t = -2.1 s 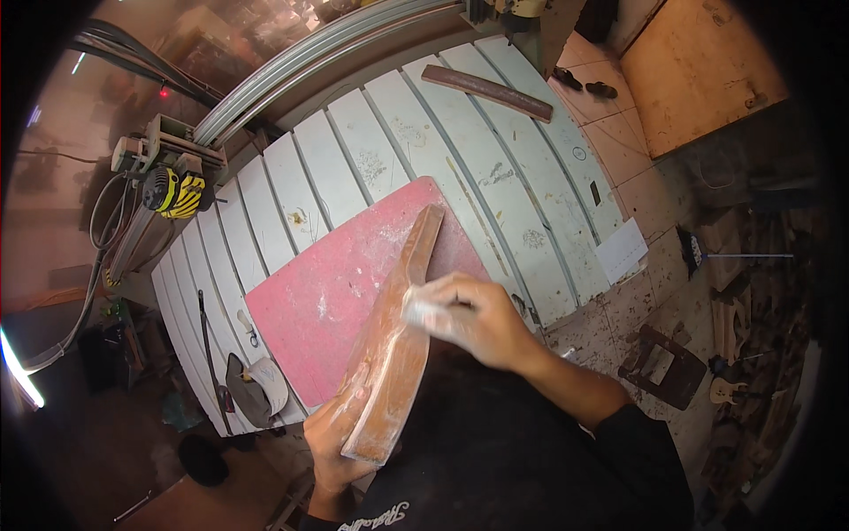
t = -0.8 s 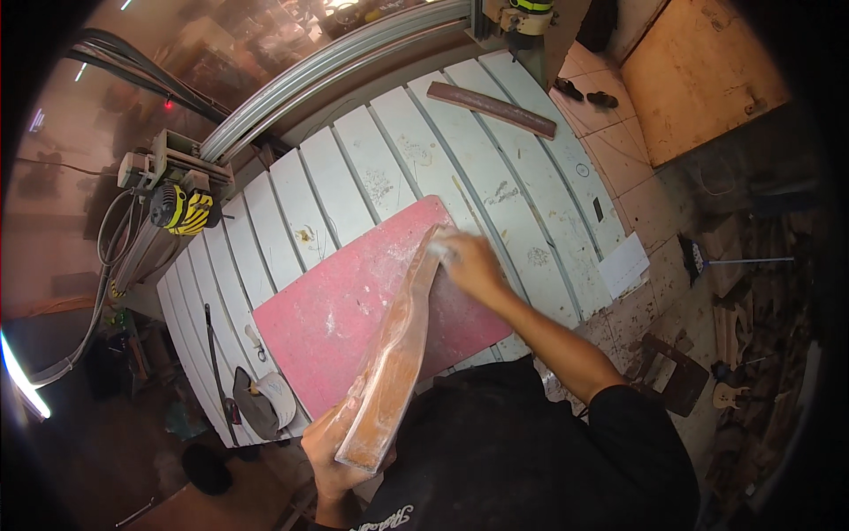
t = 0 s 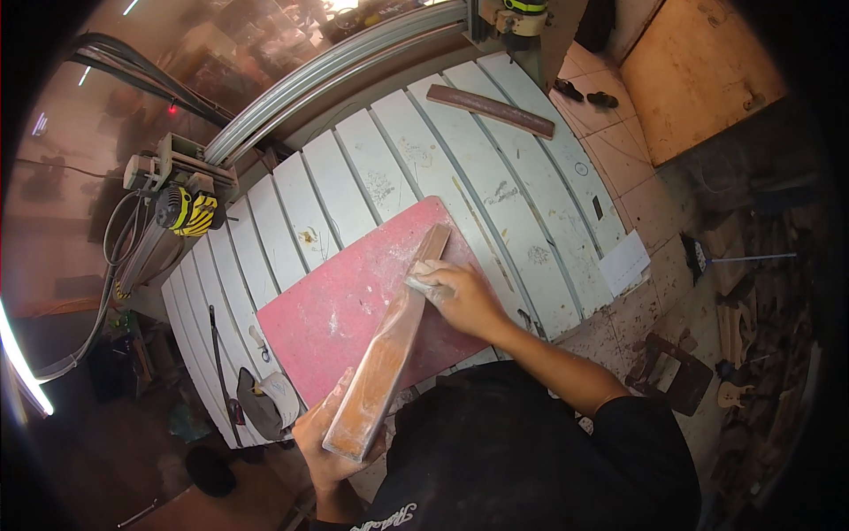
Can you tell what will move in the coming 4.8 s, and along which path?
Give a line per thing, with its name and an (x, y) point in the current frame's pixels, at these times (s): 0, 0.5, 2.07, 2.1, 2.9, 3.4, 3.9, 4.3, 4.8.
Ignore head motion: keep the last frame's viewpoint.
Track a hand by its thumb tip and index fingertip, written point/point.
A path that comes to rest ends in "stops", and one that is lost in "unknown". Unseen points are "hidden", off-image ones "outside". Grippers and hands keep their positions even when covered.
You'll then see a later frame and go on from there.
wooden guitar body: (389, 348) (394, 347) (390, 354) (394, 353) (365, 341) (363, 334) (377, 333) (364, 332) (359, 341)
small rectangular sanding block: (426, 283) (437, 261) (416, 341) (421, 329) (411, 331) (423, 280) (442, 243) (455, 226) (474, 236)
piece of pale sandpaper: (421, 283) (432, 261) (409, 340) (415, 328) (406, 329) (419, 279) (438, 242) (449, 225) (466, 228)
left hand: (382, 427)/(339, 378) (386, 424)/(349, 379) (389, 428)/(349, 379) (388, 426)/(351, 378) (354, 414)/(302, 363) (342, 410)/(284, 355) (360, 414)/(315, 367) (350, 408)/(300, 357) (334, 399)/(286, 347)
right hand: (431, 280)/(422, 270) (433, 269)/(426, 262) (416, 317)/(409, 306) (417, 311)/(410, 302) (398, 340)/(405, 321) (416, 284)/(420, 276) (429, 251)/(431, 245) (450, 235)/(454, 219) (409, 327)/(390, 274)

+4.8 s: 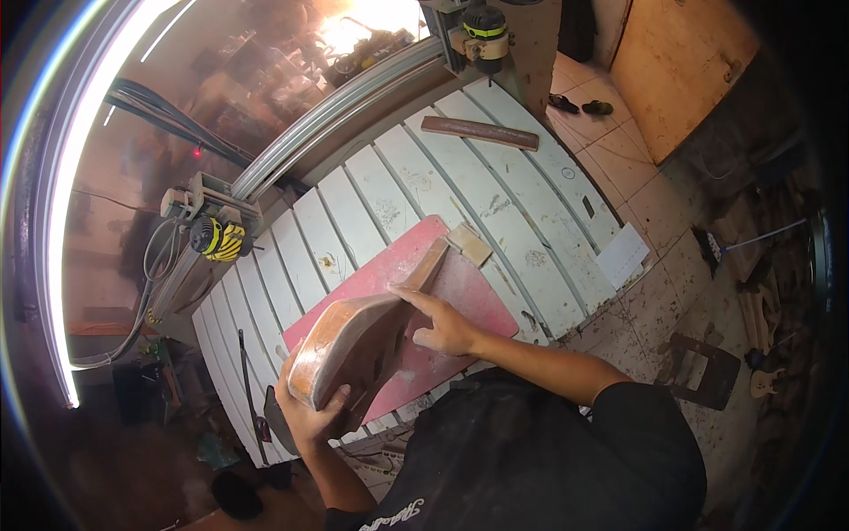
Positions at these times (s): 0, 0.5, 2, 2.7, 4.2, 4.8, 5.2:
wooden guitar body: (367, 337) (361, 334) (354, 331) (373, 340) (407, 356) stops
piece of pale sandpaper: (462, 238) (458, 240) (418, 282) (383, 306) (409, 374) (396, 396) (391, 416)
left hand: (345, 389)/(304, 345) (337, 378)/(300, 336) (320, 371)/(287, 333) (375, 392)/(336, 354) (429, 402)/(392, 363) (425, 404)/(391, 365) (421, 401)/(388, 363)
right hand: (417, 332)/(397, 284) (460, 251)/(463, 236) (437, 288)/(422, 271) (421, 327)/(388, 304) (444, 356)/(415, 353) (447, 379)/(416, 374) (444, 377)/(409, 378)

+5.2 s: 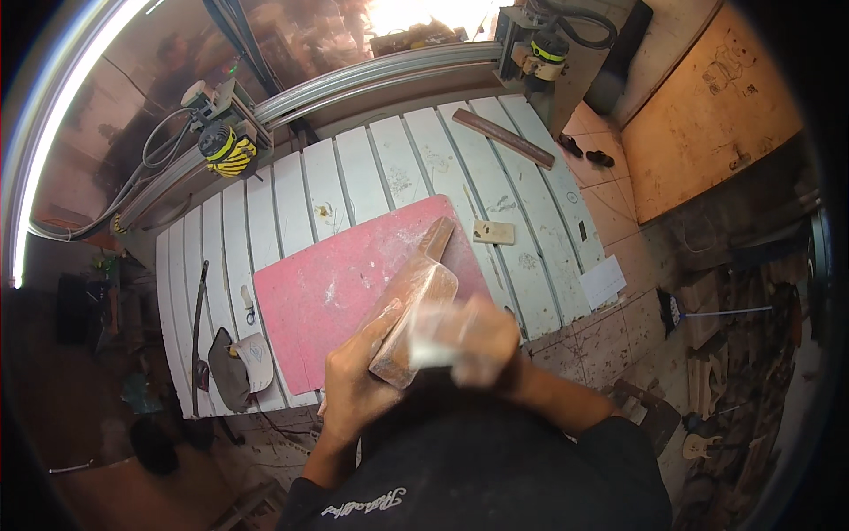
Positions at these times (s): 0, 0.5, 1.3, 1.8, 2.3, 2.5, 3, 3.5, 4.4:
piece of pale sandpaper: (431, 340) (425, 362) (428, 351) (427, 352) (423, 348) (435, 314) (447, 293) (449, 277) (439, 310)
right hand: (456, 331)/(427, 320) (452, 346)/(423, 334) (449, 342)/(421, 333) (452, 342)/(426, 333) (450, 348)/(421, 329) (456, 326)/(428, 302) (463, 315)/(435, 292) (456, 303)/(437, 280) (458, 328)/(434, 303)

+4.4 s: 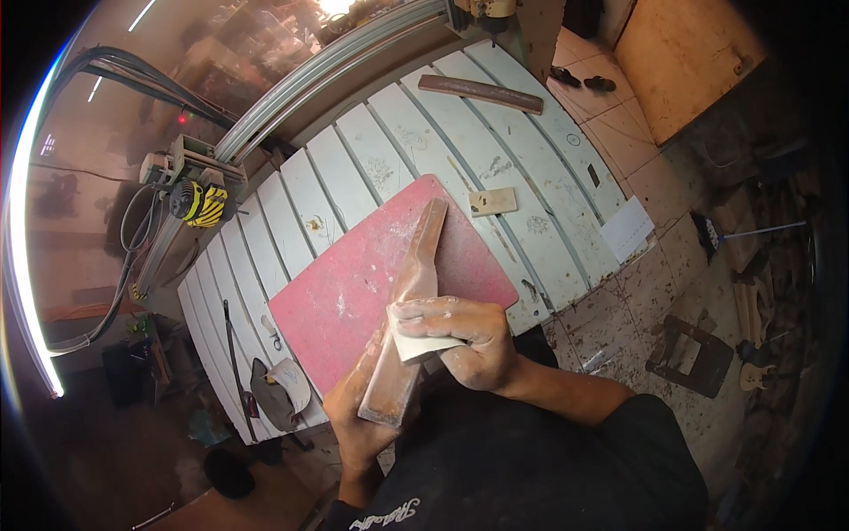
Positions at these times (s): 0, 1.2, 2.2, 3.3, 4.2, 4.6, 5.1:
wooden guitar body: (405, 300) (403, 312) (403, 307) (394, 313) (394, 313) (385, 300) (373, 293)
piece of pale sandpaper: (417, 333) (428, 324) (424, 320) (411, 291) (401, 298) (415, 255) (428, 219)
left hand: (412, 388)/(371, 343) (418, 395)/(384, 350) (410, 392)/(376, 347) (401, 390)/(356, 345) (399, 391)/(348, 343) (381, 383)/(331, 339) (365, 374)/(308, 332)
right hand: (445, 345)/(406, 331) (468, 345)/(425, 303) (459, 340)/(413, 296) (445, 321)/(398, 297) (440, 311)/(398, 282) (440, 271)/(405, 250) (443, 243)/(414, 224)

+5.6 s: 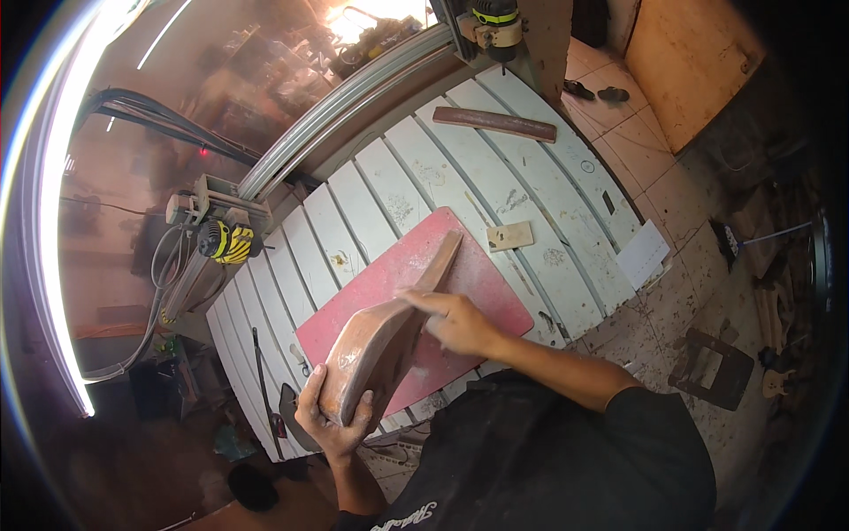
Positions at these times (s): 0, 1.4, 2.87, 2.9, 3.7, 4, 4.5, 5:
wooden guitar body: (382, 340) (405, 358) (407, 361) (405, 362) (401, 359) (403, 353) (408, 350) (406, 359)
piece of pale sandpaper: (409, 296) (414, 341) (422, 342) (419, 352) (410, 370) (409, 406) (414, 384) (414, 344)
left hand: (368, 393)/(316, 366) (417, 402)/(370, 377) (433, 409)/(385, 384) (433, 408)/(383, 383) (423, 402)/(373, 377) stops
right hand: (437, 318)/(403, 289) (427, 378)/(399, 375) (434, 390)/(404, 392) (434, 393)/(404, 394) (432, 389)/(402, 388) (432, 408)/(403, 408) (451, 397)/(408, 394) (446, 367)/(408, 358)

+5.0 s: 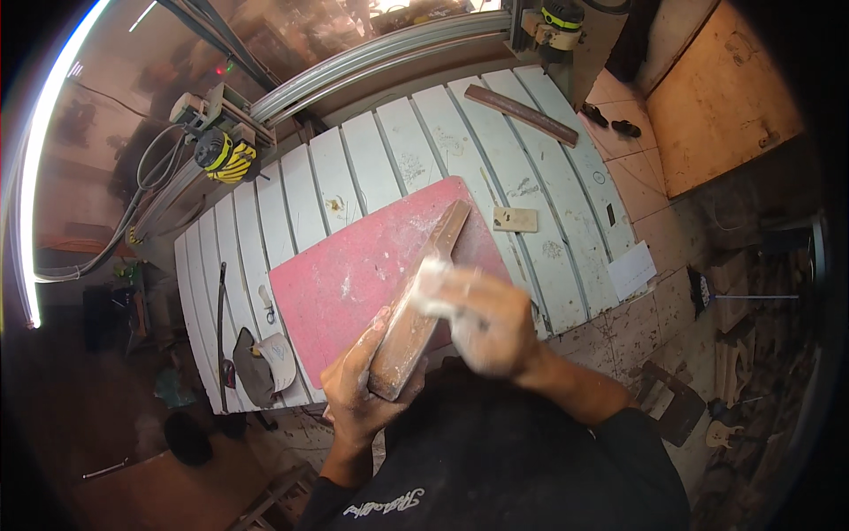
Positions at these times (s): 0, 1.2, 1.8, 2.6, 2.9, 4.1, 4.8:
wooden guitar body: (414, 305) (418, 295) (360, 311) (343, 330) (345, 327) (341, 322) (361, 309)
piece of pale sandpaper: (432, 288) (469, 320) (483, 259) (504, 282) (504, 289) (353, 522) (341, 250)
left hand: (422, 362)/(383, 321) (423, 364)/(379, 324) (313, 378)/(266, 336) (244, 347)/(216, 322) (255, 325)/(217, 313) (302, 304)/(233, 288) (288, 246)/(282, 222)
right hand: (460, 320)/(424, 301) (459, 322)/(428, 262) (477, 250)/(481, 230) (493, 270)/(489, 272) (487, 279)/(487, 281) outside (335, 265)/(337, 247)

